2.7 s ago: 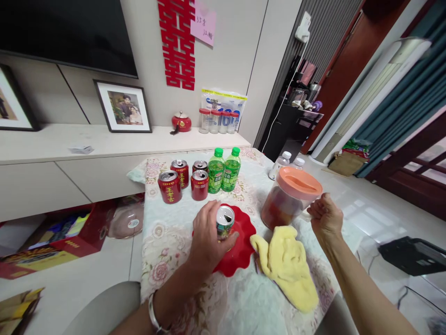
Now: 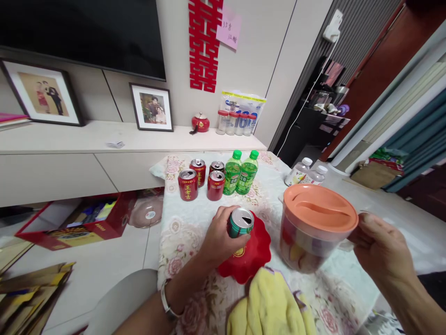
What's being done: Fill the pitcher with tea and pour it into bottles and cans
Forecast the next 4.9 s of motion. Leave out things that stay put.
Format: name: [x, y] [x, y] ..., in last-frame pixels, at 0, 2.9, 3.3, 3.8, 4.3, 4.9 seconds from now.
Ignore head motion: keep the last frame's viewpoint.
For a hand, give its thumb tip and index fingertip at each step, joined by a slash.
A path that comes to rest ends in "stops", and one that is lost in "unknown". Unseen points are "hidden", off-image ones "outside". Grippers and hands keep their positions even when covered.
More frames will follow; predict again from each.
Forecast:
clear pitcher with orange lid: [312, 230] [299, 244] [299, 243] [298, 243] [297, 244] [293, 245]
left hand: [243, 233]/[241, 209] [248, 243]/[245, 212] [249, 245]/[246, 215] [247, 245]/[245, 218] [246, 244]/[245, 218] [243, 245]/[242, 221]
right hand: [354, 214]/[363, 234] [311, 216]/[335, 235] [306, 218]/[334, 234] [304, 218]/[329, 235] [304, 220]/[328, 236] [299, 221]/[321, 237]

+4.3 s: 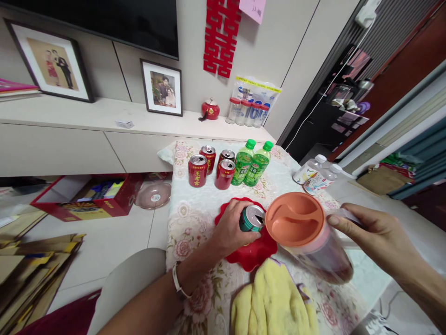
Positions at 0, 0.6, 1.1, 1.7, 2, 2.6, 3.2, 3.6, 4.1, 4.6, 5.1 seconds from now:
right hand: [324, 217]/[344, 236] [318, 218]/[336, 236] [317, 220]/[340, 238] [317, 220]/[341, 240] [316, 220]/[340, 239] [316, 221]/[340, 239] [317, 222]/[340, 240] [316, 221]/[338, 240] stops

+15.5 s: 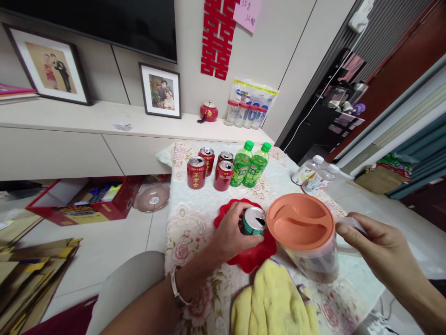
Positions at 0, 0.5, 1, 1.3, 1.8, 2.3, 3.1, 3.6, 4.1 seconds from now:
clear pitcher with orange lid: [307, 239] [310, 236] [317, 215] [319, 206] [310, 202] [317, 205] stops
yellow cloth: [273, 303] [273, 303] [273, 303] [273, 303] [273, 303] [273, 303] [301, 294] [257, 239] [264, 249]
left hand: [259, 238]/[255, 214] [257, 236]/[253, 212] [252, 234]/[251, 212] [250, 234]/[250, 213] [249, 235]/[247, 211] [252, 235]/[248, 213] [255, 239]/[251, 216] [261, 227]/[261, 210] unknown
right hand: [328, 225]/[342, 241] [344, 219]/[351, 239] unknown

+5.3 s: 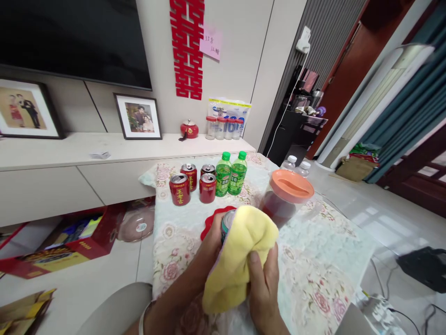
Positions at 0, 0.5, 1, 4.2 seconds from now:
green drink can: [227, 229] [242, 238] [233, 231] [245, 241]
yellow cloth: [240, 256] hidden hidden [260, 256]
left hand: [235, 221]/[233, 216] [255, 256]/[242, 222] [251, 243]/[237, 214] [252, 258]/[244, 221]

